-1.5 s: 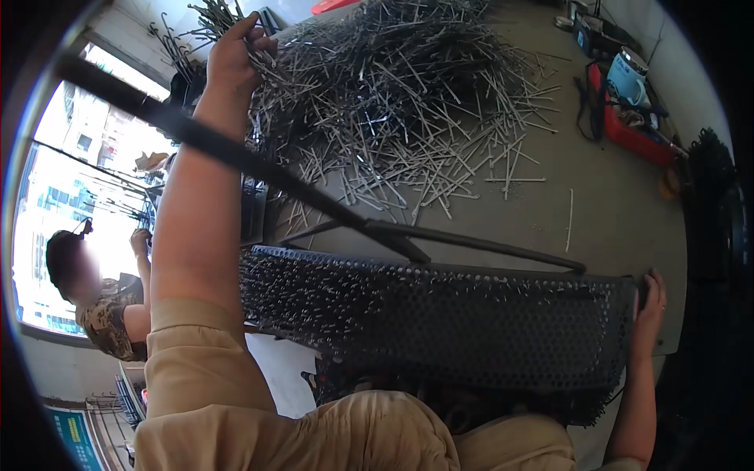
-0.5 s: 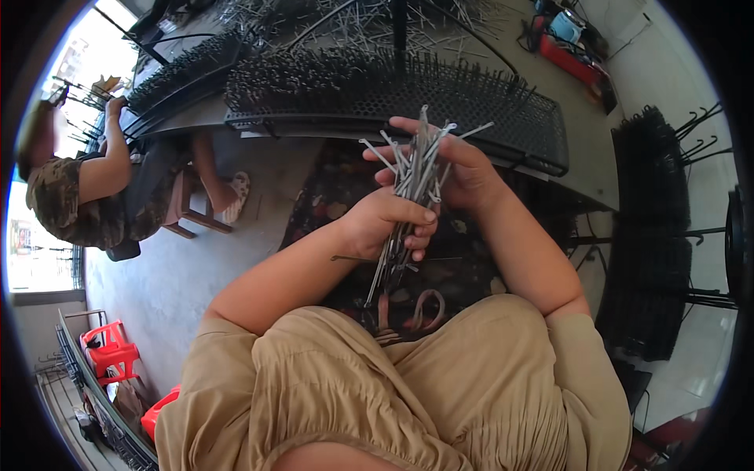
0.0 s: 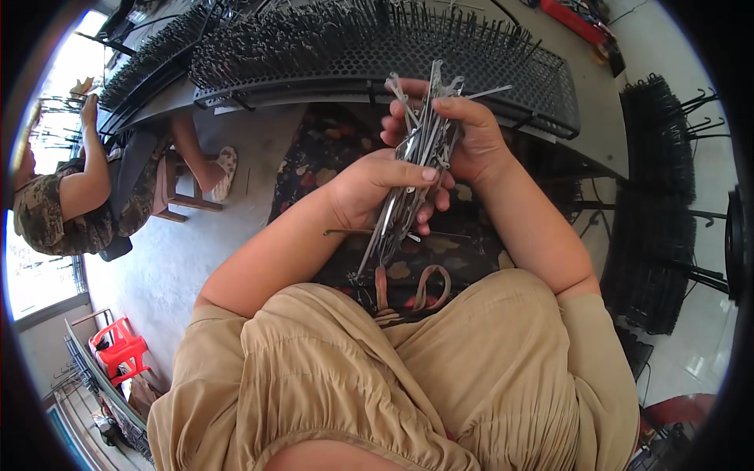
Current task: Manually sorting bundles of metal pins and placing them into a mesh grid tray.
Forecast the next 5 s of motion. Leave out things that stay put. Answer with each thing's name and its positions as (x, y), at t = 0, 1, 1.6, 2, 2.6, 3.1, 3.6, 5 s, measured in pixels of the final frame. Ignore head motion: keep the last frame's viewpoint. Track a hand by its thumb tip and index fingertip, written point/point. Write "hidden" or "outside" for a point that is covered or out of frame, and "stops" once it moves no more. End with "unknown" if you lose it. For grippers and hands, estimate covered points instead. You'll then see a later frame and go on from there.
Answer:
bundle of metal pins: (415, 165) (399, 160) (420, 153) (407, 162) (380, 152) (355, 135) (352, 124) (397, 138)
left hand: (434, 169)/(446, 179) (403, 173)/(442, 171) (428, 183)/(445, 187) (429, 189)/(427, 186) (408, 143)/(404, 149) (353, 80)/(353, 101) (351, 80)/(353, 89) (423, 157)/(418, 144)
right hand: (439, 97)/(396, 85) (403, 89)/(391, 77) (474, 33)/(463, 55) (575, 26)/(581, 47) (464, 120)/(457, 157) (415, 136)/(396, 118) (393, 125)/(394, 127) (418, 108)/(391, 119)

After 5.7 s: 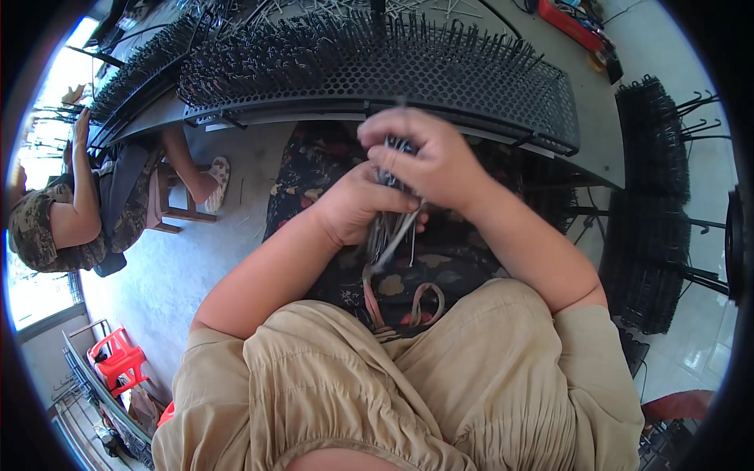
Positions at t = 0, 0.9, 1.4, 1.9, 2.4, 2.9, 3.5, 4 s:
bundle of metal pins: (392, 194) (319, 151) (337, 187) (365, 264) (372, 258) (397, 278) (377, 242) (401, 208)
left hand: (417, 204)/(426, 185) (310, 109)/(313, 118) (335, 148)/(336, 157) (388, 267)/(378, 241) (398, 258)/(386, 226) (414, 302)/(425, 270) (404, 268)/(411, 254) (426, 232)/(426, 223)
right hand: (378, 148)/(373, 129) (407, 164)/(388, 152) (366, 255)/(346, 253) (406, 247)/(396, 250) (382, 277)/(378, 230) (385, 274)/(378, 244) (420, 257)/(431, 227) (440, 193)/(439, 175)

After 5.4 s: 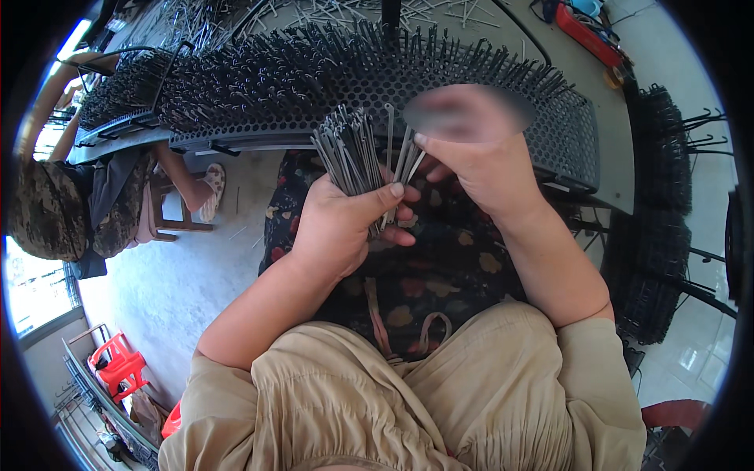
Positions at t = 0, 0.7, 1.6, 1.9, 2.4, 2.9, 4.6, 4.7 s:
bundle of metal pins: (355, 162) (352, 171) (357, 169) (364, 167) (362, 169) (348, 173) (287, 166) (286, 165)
left hand: (398, 185)/(398, 178) (392, 188)/(396, 174) (393, 184)/(401, 171) (398, 190)/(408, 176) (393, 193)/(405, 180) (378, 193)/(389, 176) (325, 175)/(327, 164) (323, 176)/(325, 165)
right hand: (422, 135)/(424, 110) (416, 137)/(414, 119) (404, 151)/(405, 129) (403, 158)/(399, 136) (402, 161)/(398, 140) (394, 162)/(395, 141) (401, 188)/(384, 180) (404, 189)/(391, 183)

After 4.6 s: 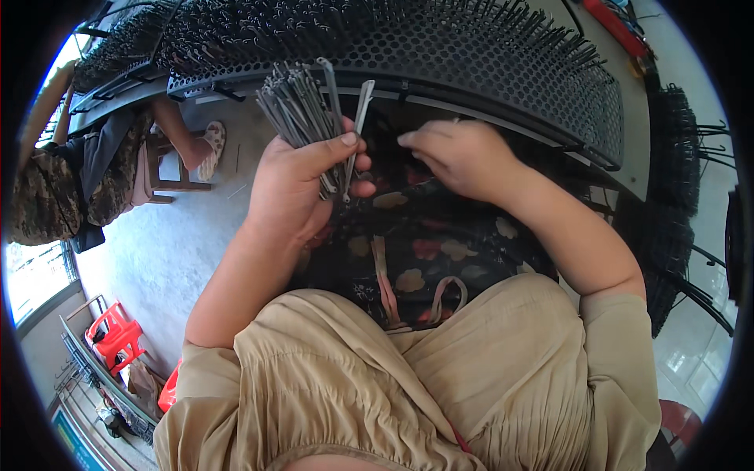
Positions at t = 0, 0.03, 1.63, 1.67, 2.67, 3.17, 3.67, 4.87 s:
bundle of metal pins: (306, 124) (305, 123) (299, 114) (298, 111) (338, 72) (346, 68) (384, 129) (339, 73)
left hand: (353, 136)/(354, 123) (350, 137)/(351, 125) (338, 144)/(336, 130) (338, 139)/(337, 125) (377, 93)/(377, 88) (392, 89)/(393, 86) (422, 157)/(422, 154) (381, 94)/(382, 94)
right hand: (429, 155)/(411, 146) (429, 156)/(416, 148) (384, 142)/(378, 120) (390, 146)/(382, 120) outside (430, 49)/(420, 41) outside outside

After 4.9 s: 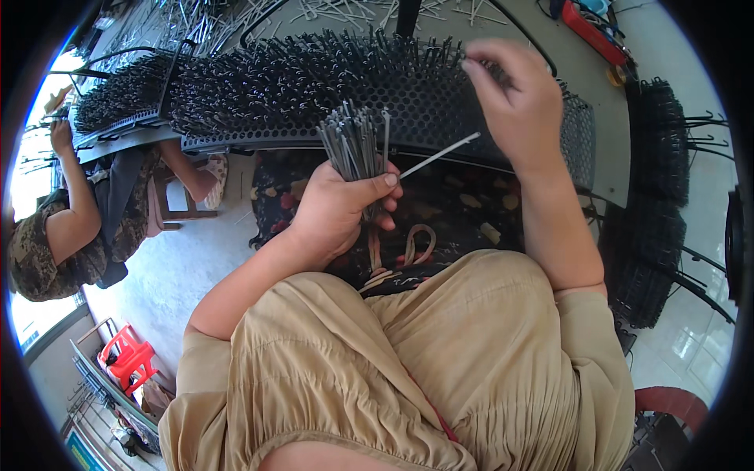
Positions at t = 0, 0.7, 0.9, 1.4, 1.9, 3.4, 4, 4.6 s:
bundle of metal pins: (357, 153) (381, 153) (380, 151) (388, 147) (342, 157) (418, 155) (360, 158) (365, 154)
left hand: (393, 175)/(393, 171) (412, 178)/(411, 178) (414, 177)/(413, 178) (419, 171)/(427, 171) (341, 141)/(360, 137) (452, 179)/(449, 174) (394, 177)/(396, 175) (399, 175)/(401, 173)
right hand: (472, 62)/(473, 54) (476, 31)/(478, 4) (467, 32)/(467, 9) (435, 86)/(424, 51) (421, 215)/(419, 224) (485, 123)/(477, 97) (497, 38)/(510, 19) (486, 47)/(486, 33)

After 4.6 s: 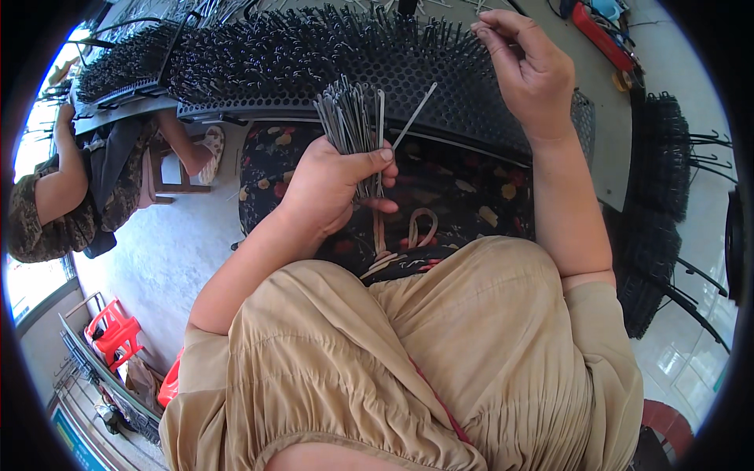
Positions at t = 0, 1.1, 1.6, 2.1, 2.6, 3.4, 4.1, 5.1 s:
bundle of metal pins: (356, 127) (363, 123) (379, 134) (378, 130) (388, 130) (386, 140) (393, 149) (394, 149)
small bunch of metal pins: hidden hidden (418, 126) (416, 125) (433, 127) (518, 73) (514, 56) (509, 45)
left hand: (388, 150)/(391, 149) (408, 144)/(406, 142) (414, 157)/(413, 161) (414, 156)/(412, 160) (425, 161)/(422, 159) (422, 169)/(418, 164) (423, 179)/(421, 177) unknown
right hand: (484, 29)/(485, 14) (434, 124)/(426, 110) (496, 34)/(517, 19) (481, 25)/(476, 2) (438, 116)/(430, 93) (561, 59)/(561, 42) (539, 54)/(541, 44) (524, 46)/(519, 29)

